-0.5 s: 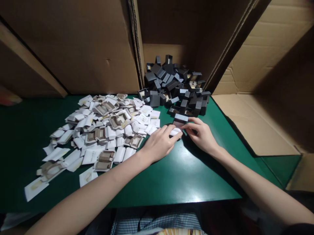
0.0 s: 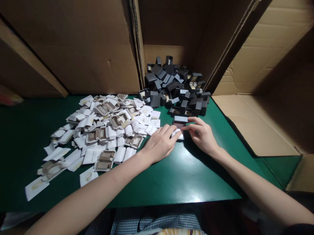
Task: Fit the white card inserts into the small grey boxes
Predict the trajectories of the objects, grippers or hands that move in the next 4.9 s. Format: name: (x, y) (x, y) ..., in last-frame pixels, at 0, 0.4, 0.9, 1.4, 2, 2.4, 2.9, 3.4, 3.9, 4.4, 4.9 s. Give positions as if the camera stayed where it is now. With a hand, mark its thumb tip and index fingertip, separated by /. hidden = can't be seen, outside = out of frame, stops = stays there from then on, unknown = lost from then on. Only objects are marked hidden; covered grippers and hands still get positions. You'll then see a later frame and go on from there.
flat white paper card: (156, 123) (156, 123) (156, 123) (156, 123) (157, 122) (164, 127) (176, 135) (188, 131) (185, 124) (179, 131) (181, 129)
left hand: (173, 140)/(180, 133) (173, 139)/(180, 132) (175, 137)/(181, 133) (170, 138)/(181, 133) (155, 133)/(165, 120) (161, 129)/(163, 113) (173, 137)/(179, 127) (171, 140)/(178, 134) (171, 141)/(177, 135) (171, 143)/(179, 137) (170, 142)/(180, 137)
right hand: (192, 129)/(183, 130) (185, 130)/(181, 129) (184, 131)/(183, 128) (184, 130)/(182, 128) (186, 129)/(184, 128) (185, 130)/(182, 129) (182, 138)/(177, 134) (194, 132)/(190, 128) (190, 129)/(191, 117) (187, 128)/(184, 125) (187, 126)/(187, 123)

